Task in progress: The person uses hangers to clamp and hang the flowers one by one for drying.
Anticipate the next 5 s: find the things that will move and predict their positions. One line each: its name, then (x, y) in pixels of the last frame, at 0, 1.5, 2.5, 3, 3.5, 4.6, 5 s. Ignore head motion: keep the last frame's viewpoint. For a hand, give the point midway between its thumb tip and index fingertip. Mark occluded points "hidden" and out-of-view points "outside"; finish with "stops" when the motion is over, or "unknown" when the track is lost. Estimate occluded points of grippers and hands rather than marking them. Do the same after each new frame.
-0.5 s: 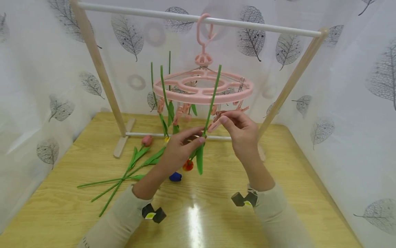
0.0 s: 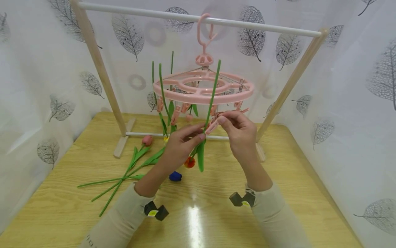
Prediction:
orange-red tulip: (204, 134) (213, 133) (196, 127) stops
left hand: (205, 130) (210, 128) (200, 132) (166, 145) (128, 165) (113, 180) (115, 180)
right hand: (219, 118) (234, 108) (244, 91) (243, 96) (240, 98) (231, 104) (231, 104)

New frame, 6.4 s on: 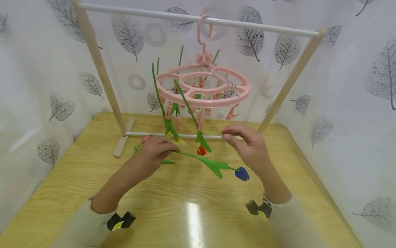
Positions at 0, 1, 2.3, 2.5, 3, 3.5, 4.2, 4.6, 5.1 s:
blue tulip: (198, 158) (203, 154) (210, 147) (210, 147) (210, 150) stops
left hand: (175, 153) (187, 152) (206, 152) (208, 153) stops
right hand: (223, 136) (201, 157) (212, 149) (210, 150) (212, 146) (212, 146) (248, 99) (250, 87) (244, 93)

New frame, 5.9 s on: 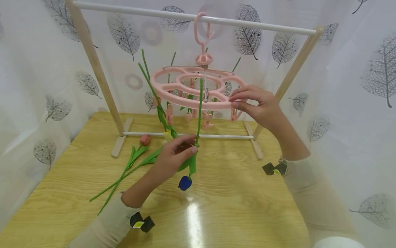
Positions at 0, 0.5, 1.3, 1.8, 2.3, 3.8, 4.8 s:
blue tulip: (197, 143) (196, 142) (195, 142) (191, 139) (192, 139) (194, 137) (197, 133)
right hand: (233, 104) (216, 107) (220, 105) (221, 116) (209, 121) (209, 125) (207, 122)

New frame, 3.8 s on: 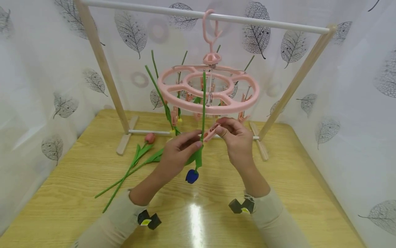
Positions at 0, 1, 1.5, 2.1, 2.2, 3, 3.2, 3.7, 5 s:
blue tulip: (202, 138) (205, 134) (215, 130) stops
pink tulip: (130, 169) (130, 169) (130, 169) (130, 169) (130, 169) (130, 169) (130, 169) (130, 169) (120, 163)
left hand: (202, 138) (204, 136) (201, 134) (190, 132) (187, 134) (150, 153) (140, 158) (126, 172) (112, 168)
right hand: (216, 125) (214, 122) (216, 120) (226, 118) (232, 117) (244, 101) (242, 102) (243, 102) (239, 101)

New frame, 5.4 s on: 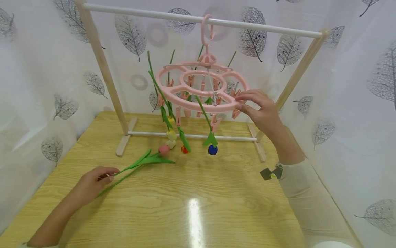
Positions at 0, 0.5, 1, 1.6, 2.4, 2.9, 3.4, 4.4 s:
pink tulip: (126, 169) (149, 179) (178, 174) (197, 159) (203, 155) (202, 158) (203, 154) (209, 148)
left hand: (116, 175) (139, 182) (168, 176) (185, 162) (194, 158) (194, 160) (192, 155) (207, 152)
right hand: (236, 103) (237, 104) (242, 102) (218, 146) (203, 159) (201, 161) (203, 160) (209, 150)

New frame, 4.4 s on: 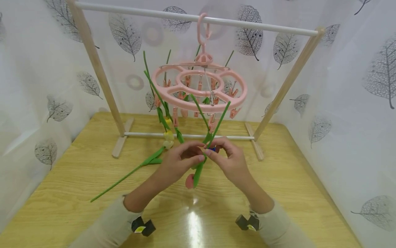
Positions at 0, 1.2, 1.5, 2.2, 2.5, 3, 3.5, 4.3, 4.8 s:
pink tulip: (206, 149) (208, 156) (207, 157) (205, 155) (204, 154) (204, 155) (202, 152) (194, 143) (190, 139)
left hand: (205, 152) (208, 160) (208, 160) (205, 157) (204, 157) (204, 157) (202, 154) (195, 144) (191, 140)
right hand: (206, 150) (224, 138) (222, 139) (233, 124) (245, 103) (241, 97) (237, 106) (215, 111) (198, 110)

